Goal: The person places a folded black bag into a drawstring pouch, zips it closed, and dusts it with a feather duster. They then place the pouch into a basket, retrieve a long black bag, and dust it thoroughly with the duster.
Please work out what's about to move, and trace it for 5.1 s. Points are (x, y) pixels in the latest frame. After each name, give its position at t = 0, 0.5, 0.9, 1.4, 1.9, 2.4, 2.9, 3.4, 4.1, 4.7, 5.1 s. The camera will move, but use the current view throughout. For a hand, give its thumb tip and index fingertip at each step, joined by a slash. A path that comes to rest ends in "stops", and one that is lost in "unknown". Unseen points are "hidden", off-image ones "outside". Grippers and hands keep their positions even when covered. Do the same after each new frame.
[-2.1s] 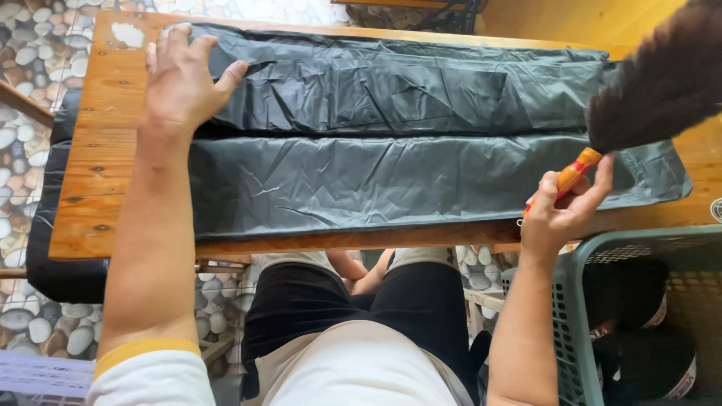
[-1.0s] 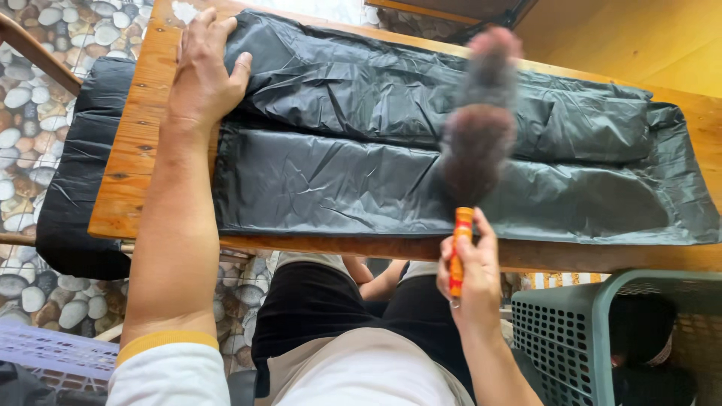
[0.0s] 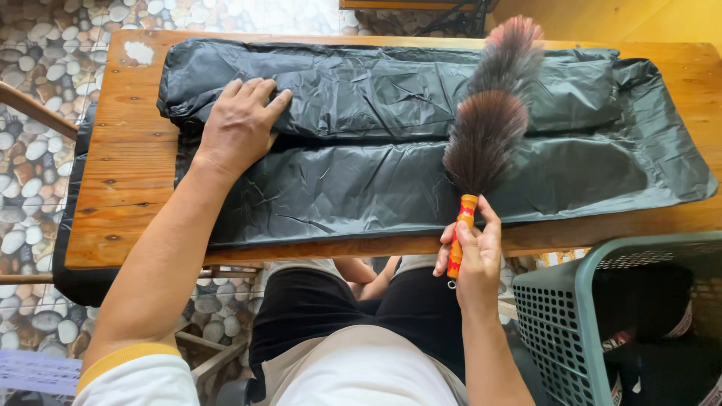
long black fabric bag: (426, 138) (434, 139) (418, 130) (427, 134) (411, 131) stops
feather duster with orange handle: (485, 141) (392, 180) (461, 190) (417, 211) (371, 222) (472, 169) (298, 176) (631, 96) (707, 103) stops
left hand: (270, 126)/(287, 92) (275, 58)/(285, 52) (291, 37)/(283, 30) (291, 57)/(287, 56) (287, 111)/(298, 68) (253, 121)/(241, 81) (217, 94)/(193, 68) (219, 99)/(194, 71) (210, 89)/(183, 66) stops
right hand: (462, 225)/(476, 198) (422, 308)/(424, 259) (491, 303)/(490, 260) (447, 324)/(443, 279) (390, 333)/(384, 283) (500, 277)/(509, 233) (355, 283)/(349, 234) (598, 170)/(626, 145) (699, 180)/(715, 175) (690, 180)/(716, 169) (688, 177)/(717, 169)

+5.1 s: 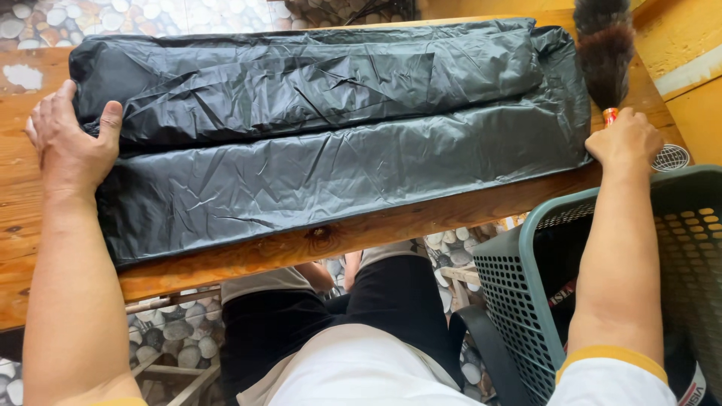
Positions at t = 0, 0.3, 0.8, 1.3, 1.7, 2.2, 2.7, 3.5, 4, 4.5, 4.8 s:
long black fabric bag: (336, 130) (336, 130) (336, 130) (336, 130) (336, 130) (331, 130) (335, 132) (336, 127) (336, 131) (335, 147) (330, 149)
feather duster with orange handle: (606, 61) (606, 62) (596, 56) (582, 50) (560, 25) stops
left hand: (116, 107)/(69, 85) (114, 106)/(70, 84) (106, 105)/(58, 84) (101, 113)/(34, 81) (173, 275)/(165, 230) (107, 253)/(123, 241) (51, 132)/(42, 126) (205, 118)/(175, 83) (170, 114)/(149, 81) (159, 132)/(146, 107) (155, 130)/(142, 104)
right hand: (602, 132)/(625, 122) (602, 133)/(625, 123) (607, 117)/(624, 129) (601, 116)/(632, 109) (553, 197)/(539, 152) (576, 170)/(554, 154) unknown

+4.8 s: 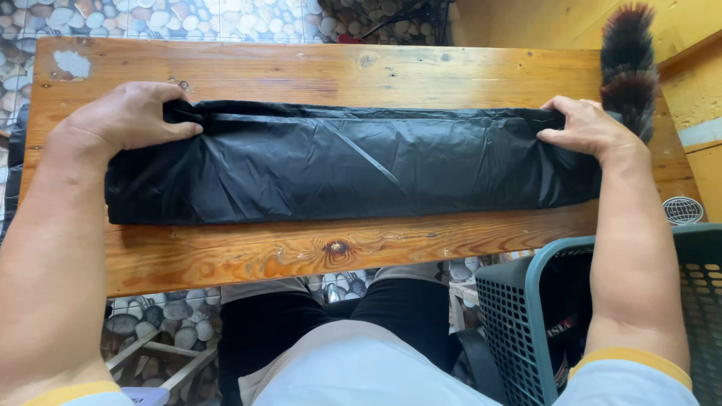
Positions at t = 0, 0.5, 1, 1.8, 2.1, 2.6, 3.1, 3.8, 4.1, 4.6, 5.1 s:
long black fabric bag: (359, 161) (377, 81) (375, 129) stops
feather duster with orange handle: (628, 97) (628, 97) (625, 104) (470, 145) (392, 181) (285, 178) (207, 210) (316, 171) (533, 180) (535, 164) (496, 160)
left hand: (199, 128)/(187, 100) (167, 114)/(161, 106) (167, 163)/(147, 138) (158, 165)/(132, 131) (147, 160)/(131, 129) (117, 152)/(101, 117) (90, 150)/(69, 107) (159, 166)/(144, 124) (168, 164)/(152, 135) stops
right hand: (542, 133)/(544, 111) (611, 108)/(618, 108) (617, 171)/(646, 167) (508, 220)/(513, 202) (414, 263)/(421, 243) (297, 275)/(299, 245) (285, 292)/(279, 266) (378, 254)/(372, 229) (478, 244)/(483, 223) (499, 244)/(510, 221) (494, 246)/(501, 224)

